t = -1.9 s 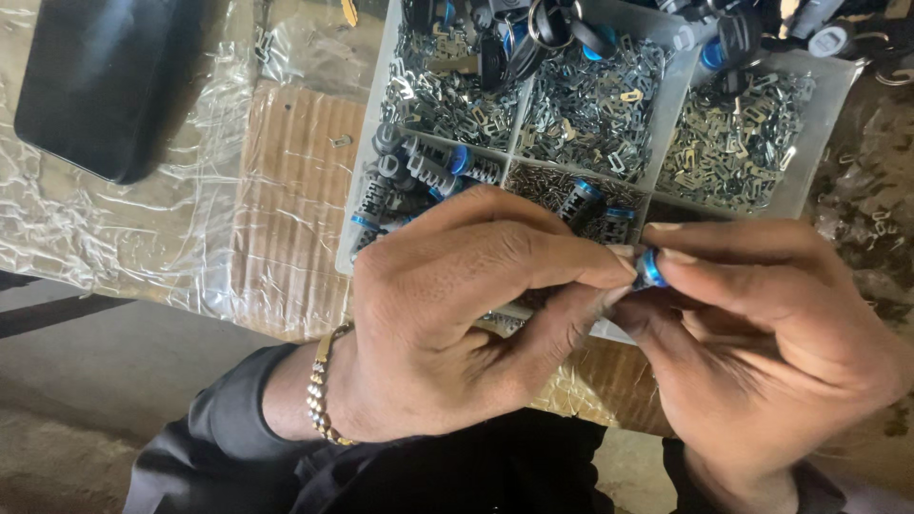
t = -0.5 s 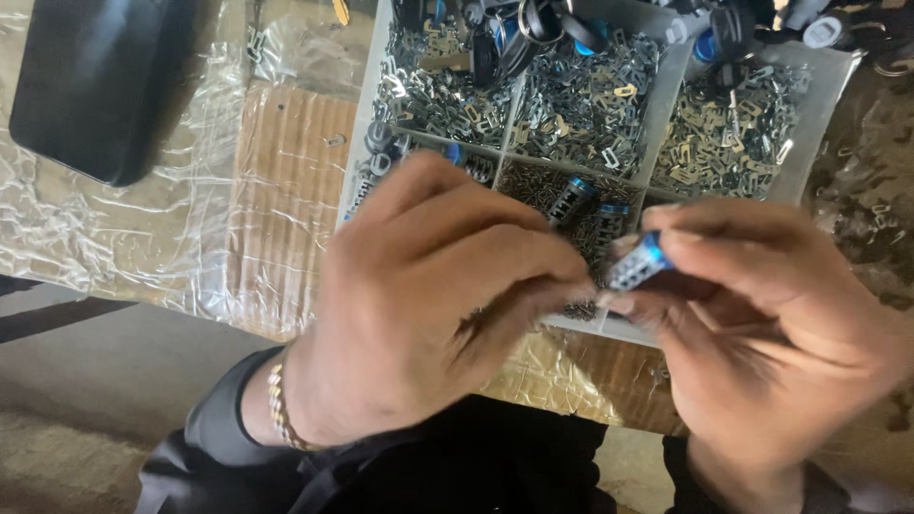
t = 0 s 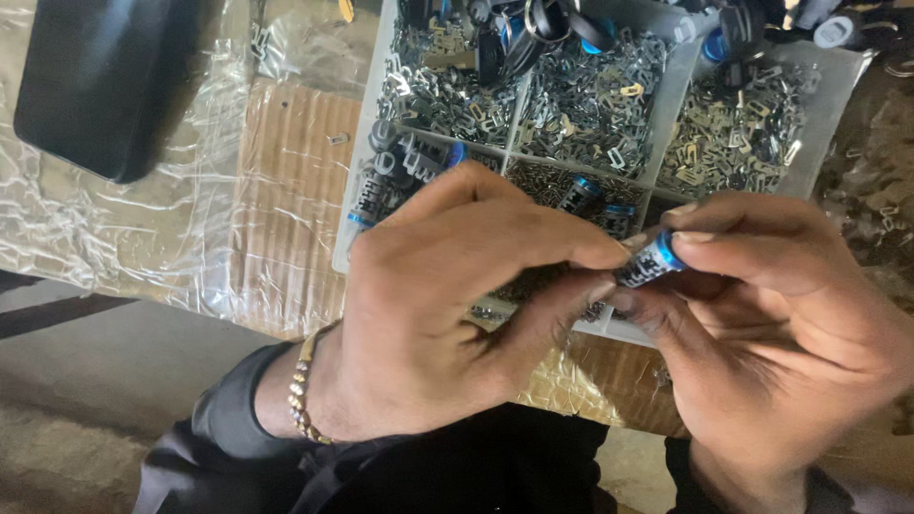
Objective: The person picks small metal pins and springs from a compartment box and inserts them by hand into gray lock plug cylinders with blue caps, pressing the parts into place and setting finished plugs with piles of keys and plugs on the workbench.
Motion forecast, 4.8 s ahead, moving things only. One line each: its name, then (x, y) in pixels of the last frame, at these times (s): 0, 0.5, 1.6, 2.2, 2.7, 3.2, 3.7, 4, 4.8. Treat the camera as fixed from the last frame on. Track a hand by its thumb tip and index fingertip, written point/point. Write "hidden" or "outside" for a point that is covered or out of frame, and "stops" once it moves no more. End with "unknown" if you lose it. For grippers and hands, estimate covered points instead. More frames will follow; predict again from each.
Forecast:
gray lock plug with blue cap: (648, 261) (645, 263) (641, 283) (660, 253) (640, 267) (625, 269) (552, 185) (544, 193) (544, 193)
gray lock plug with blue cap: hidden hidden hidden hidden hidden hidden (711, 235) (711, 235) (692, 231)
left hand: (593, 288)/(601, 258) (596, 276)/(595, 247) (596, 296)/(558, 269) (566, 258)/(585, 231) (592, 280)/(579, 248) (595, 289)/(584, 244) (540, 217)/(529, 204) (541, 227)/(544, 211) (544, 278)/(546, 263)
right hand: (649, 279)/(702, 226) (634, 281)/(683, 240) (608, 303)/(675, 271) (651, 266)/(705, 221) (638, 291)/(688, 242) (635, 282)/(688, 243) (769, 274)/(801, 249) (717, 273)/(749, 241) (676, 282)/(720, 188)

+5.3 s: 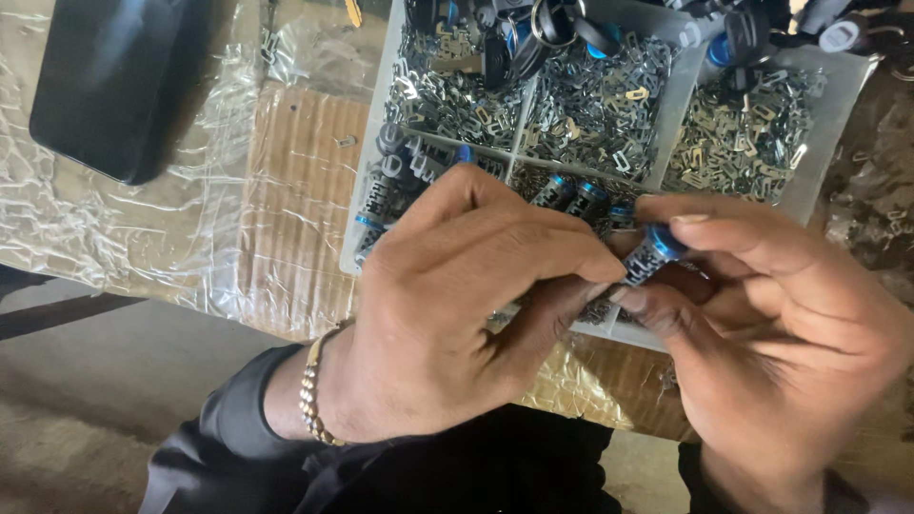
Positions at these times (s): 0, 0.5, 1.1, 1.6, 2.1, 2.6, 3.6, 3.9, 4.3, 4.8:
gray lock plug with blue cap: (650, 256) (645, 274) (634, 273) (655, 255) (639, 267) (641, 282) stops
left hand: (596, 281)/(600, 259) (611, 282)/(572, 255) (625, 281)/(584, 263) (568, 282)/(588, 259) (587, 287)/(569, 258) (608, 297)/(562, 273) (601, 293)/(580, 268) (602, 294)/(586, 269) (597, 296)/(582, 277) (588, 298)/(582, 272)
right hand: (646, 281)/(695, 215) (639, 290)/(681, 243) (638, 284)/(668, 243) (652, 274)/(701, 216) (646, 285)/(677, 235) (620, 300)/(671, 254) (635, 299)/(693, 254) (635, 295)/(686, 267) (629, 295)/(682, 266) (641, 293)/(684, 258)

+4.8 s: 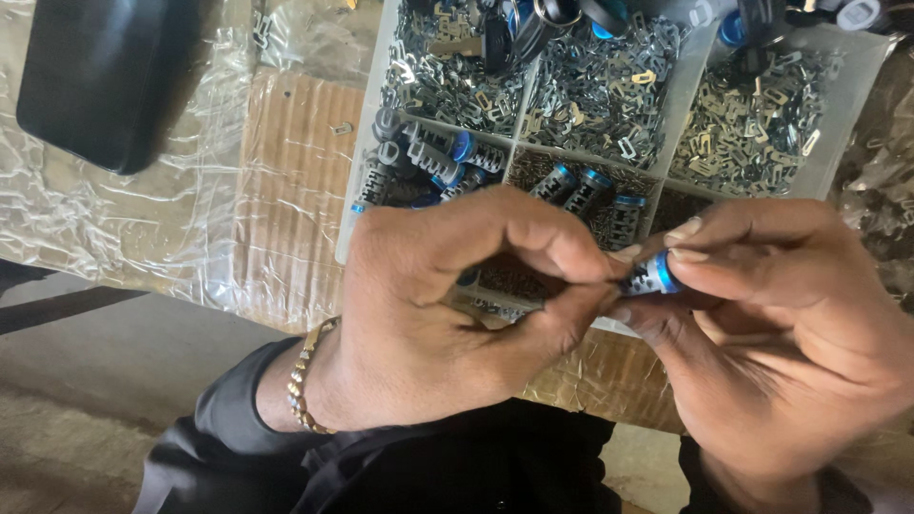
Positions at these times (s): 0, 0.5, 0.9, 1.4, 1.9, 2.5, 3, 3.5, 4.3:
gray lock plug with blue cap: (648, 276) (630, 286) (648, 276) (646, 305) (599, 268) (579, 267) stops
left hand: (592, 290)/(586, 263) (594, 296)/(579, 268) (595, 287)/(585, 255) (604, 326)/(615, 276) (546, 304)/(580, 269) (391, 49)/outside outside unknown
right hand: (646, 285)/(691, 248) (624, 297)/(674, 267) (653, 290)/(695, 248) (635, 316)/(692, 277) (729, 281)/(818, 244) (723, 248)/(787, 225) (571, 73)/(638, 1) unknown

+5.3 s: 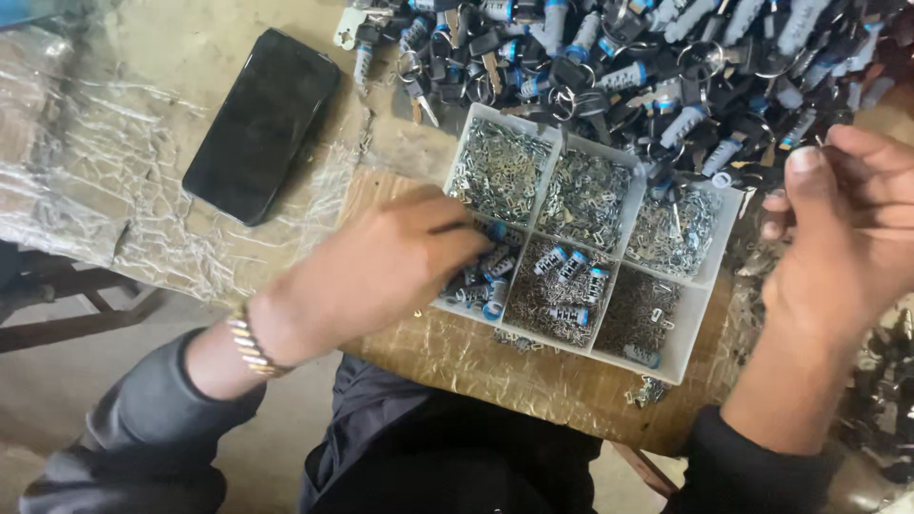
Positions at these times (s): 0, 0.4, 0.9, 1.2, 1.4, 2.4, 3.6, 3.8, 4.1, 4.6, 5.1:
handful of small metal wafers: hidden hidden hidden hidden hidden (556, 155) (380, 275) (381, 281) (389, 308) (387, 317) (381, 309)
left hand: (462, 255)/(484, 236) (505, 211)/(521, 169) (548, 213)/(520, 174) (557, 194)/(517, 187) (555, 192)/(510, 197) (574, 146)/(546, 141) (358, 204)/(390, 230) (360, 219)/(396, 238) (361, 238)/(395, 255) (358, 257)/(391, 273) (354, 255)/(382, 271)
right hand: (803, 160)/(846, 144) (819, 165)/(848, 161) (793, 170)/(819, 162) (793, 162)/(817, 158) (791, 159)/(812, 157) (790, 160)/(813, 154) (440, 402)/(451, 322) (447, 398)/(459, 320) (444, 392)/(460, 313) (458, 391)/(481, 314) (454, 403)/(476, 325)

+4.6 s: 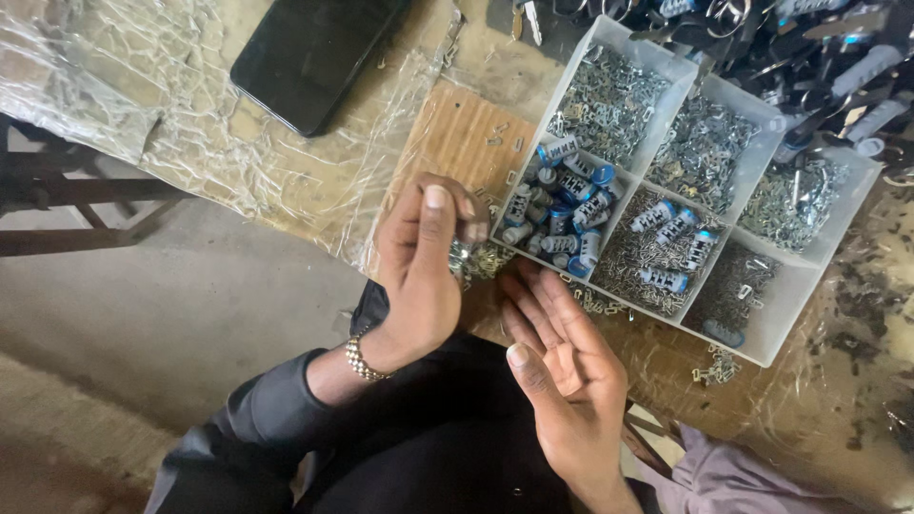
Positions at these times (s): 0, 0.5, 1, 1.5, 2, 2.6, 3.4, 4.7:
left hand: (428, 188)/(459, 211) (421, 185)/(450, 207) (425, 202)/(452, 205) (397, 188)/(423, 233) (373, 173)/(409, 215) (415, 183)/(475, 138) (528, 235)/(605, 202) (649, 146)/(662, 150)
right hand: (515, 349)/(546, 270) (507, 361)/(540, 282) (508, 359)/(540, 279) (516, 358)/(544, 280) (540, 390)/(544, 351) (544, 380)/(545, 350) (767, 371)/(777, 353) (912, 119)/(907, 112)

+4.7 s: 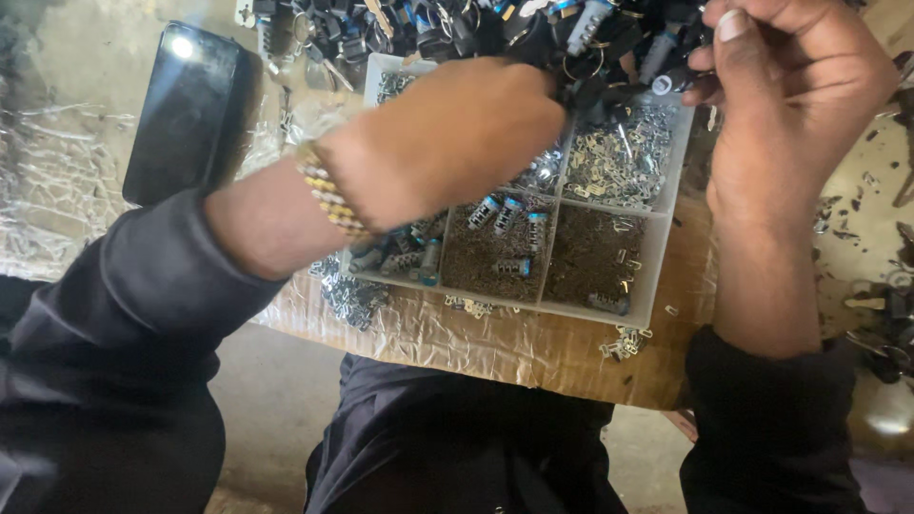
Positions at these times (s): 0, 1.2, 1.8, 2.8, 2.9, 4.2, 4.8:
handful of small metal wafers: hidden (548, 102) (639, 179) hidden hidden (531, 341) (515, 332)
left hand: (501, 139)/(517, 138) (542, 129)/(578, 94) (603, 191)/(634, 158) (552, 391)/(548, 365) (520, 444)/(523, 413) (486, 372)/(492, 314) (480, 374)/(480, 317)
right hand: (738, 31)/(726, 28) (810, 34)/(801, 44) (645, 95)/(599, 90) (571, 323)/(580, 280) (522, 404)/(532, 353) (642, 415)/(579, 346) (626, 436)/(559, 387)

